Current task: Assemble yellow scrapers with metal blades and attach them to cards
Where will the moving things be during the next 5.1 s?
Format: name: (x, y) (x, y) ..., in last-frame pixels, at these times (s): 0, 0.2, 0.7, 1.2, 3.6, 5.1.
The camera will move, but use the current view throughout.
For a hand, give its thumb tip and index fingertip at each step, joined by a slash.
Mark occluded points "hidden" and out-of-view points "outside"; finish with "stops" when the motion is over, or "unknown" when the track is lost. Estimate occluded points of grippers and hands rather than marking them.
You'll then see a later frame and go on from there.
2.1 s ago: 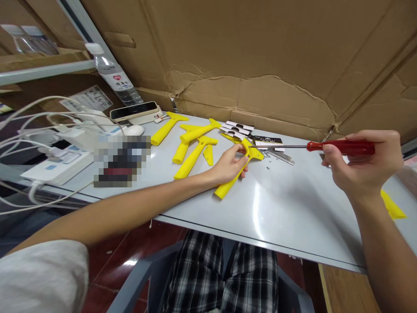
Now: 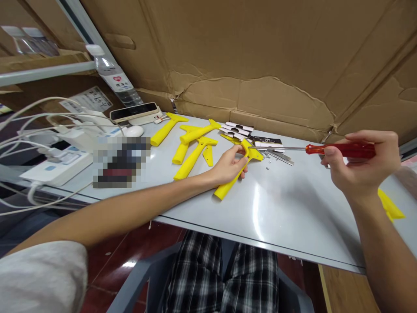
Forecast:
right hand: (320, 152)/(348, 138) (319, 155)/(348, 136) (319, 154)/(346, 139) (330, 151)/(345, 139) unknown

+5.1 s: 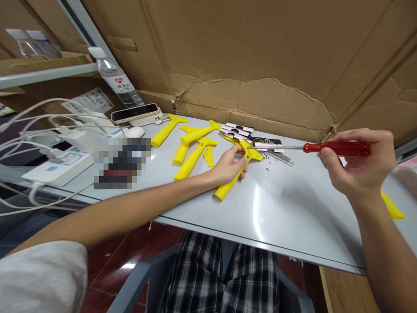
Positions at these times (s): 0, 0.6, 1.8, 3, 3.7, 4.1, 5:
red-handled screwdriver: (316, 148) (317, 150) (320, 148) (298, 150) (313, 161) stops
yellow scraper: (233, 178) (234, 177) (232, 179) (234, 168) (234, 163) (239, 155) (230, 136)
black and white packaging card: (267, 143) (267, 143) (267, 143) (267, 143) (266, 144) (262, 144) (273, 135)
left hand: (248, 158)/(247, 155) (248, 158)/(247, 155) (249, 160)/(248, 155) (247, 152)/(248, 149) (247, 151)/(244, 146) (243, 141)/(238, 136) (231, 116)/(225, 119)
right hand: (319, 155)/(344, 136) (318, 158)/(347, 137) (323, 152)/(348, 138) (300, 154)/(302, 151) (274, 147)/(285, 152) (269, 146)/(279, 150) (287, 145)/(284, 147)

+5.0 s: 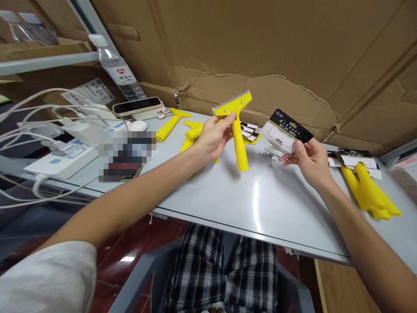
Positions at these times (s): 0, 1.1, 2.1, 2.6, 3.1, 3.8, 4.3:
yellow scraper: (237, 132) (238, 142) (246, 146) (248, 147) stops
black and white packaging card: (286, 133) (263, 169) (267, 168) (274, 164) (274, 166) (273, 168) (281, 161)
left hand: (240, 113)/(233, 116) (236, 125)/(232, 125) (242, 132)/(230, 126) (242, 134)/(230, 127) (242, 133)/(232, 125) (239, 129)/(228, 122) (239, 130)/(230, 126)
right hand: (294, 143)/(290, 145) (268, 168)/(268, 172) (269, 161)/(276, 171) (277, 158)/(288, 170) (279, 159)/(285, 170) (273, 161)/(275, 167) (279, 154)/(281, 160)

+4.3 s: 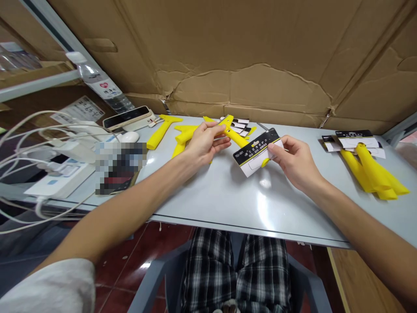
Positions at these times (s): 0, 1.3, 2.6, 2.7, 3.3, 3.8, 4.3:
yellow scraper: (240, 141) (273, 172) (251, 178) (246, 181) (244, 188) (251, 186) (251, 187)
black and white packaging card: (258, 152) (261, 151) (251, 149) (251, 152) (252, 163) (251, 160) (249, 160)
left hand: (227, 127)/(218, 124) (255, 148)/(259, 146) (243, 153)/(245, 144) (241, 154)/(246, 146) (250, 169)/(251, 160) (244, 154)/(243, 146) (235, 189)/(233, 172)
right hand: (268, 146)/(273, 152) (267, 144)/(271, 149) (264, 156)/(270, 144) (265, 159)/(269, 144) (263, 166)/(264, 151) (266, 161)/(265, 153) (266, 193)/(269, 172)

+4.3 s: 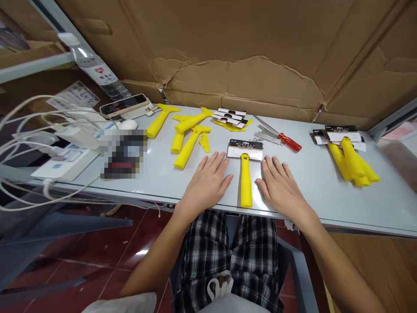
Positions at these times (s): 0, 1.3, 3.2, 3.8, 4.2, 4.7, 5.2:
yellow scraper: (246, 174) (257, 179) (361, 155) stops
black and white packaging card: (245, 150) (255, 155) (351, 133) stops
yellow scraper: (194, 121) (194, 121) (199, 117) (195, 121) (194, 122) (254, 151) (260, 154)
yellow scraper: (160, 120) (160, 120) (160, 120) (160, 120) (160, 120) (160, 120) (167, 110)
left hand: (231, 176)/(229, 161) (233, 177)/(230, 159) (208, 125)/(200, 116) (195, 127)/(193, 116) (194, 133)/(187, 123) (254, 168)/(250, 153) (185, 115)/(174, 110)
right hand: (259, 180)/(263, 161) (257, 181)/(256, 166) (288, 133)/(290, 134) (287, 134)/(288, 136) (285, 135)/(285, 137) (260, 157)/(249, 144) (269, 153)/(255, 147)

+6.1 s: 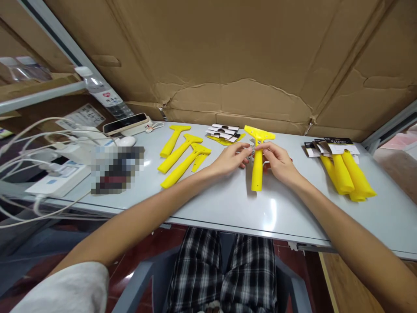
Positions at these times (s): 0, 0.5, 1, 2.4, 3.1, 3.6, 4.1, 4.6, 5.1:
yellow scraper: (258, 159) (246, 171) (244, 173) (240, 174) stops
metal scraper blade: hidden hidden hidden hidden hidden (262, 151) (263, 148) (254, 144) (250, 147)
left hand: (253, 149)/(253, 149) (250, 151)/(248, 157) (246, 150)/(244, 154) (242, 151)/(240, 150) (242, 152)/(241, 151) (242, 152)/(240, 151) (242, 153)/(241, 150) stops
right hand: (262, 150)/(253, 151) (251, 166)/(243, 164) (249, 170)/(242, 166) (269, 158)/(269, 154) (270, 158)/(268, 154) (271, 157)/(268, 155) (276, 151)/(272, 146) (268, 152)/(264, 147) (263, 152)/(260, 149)

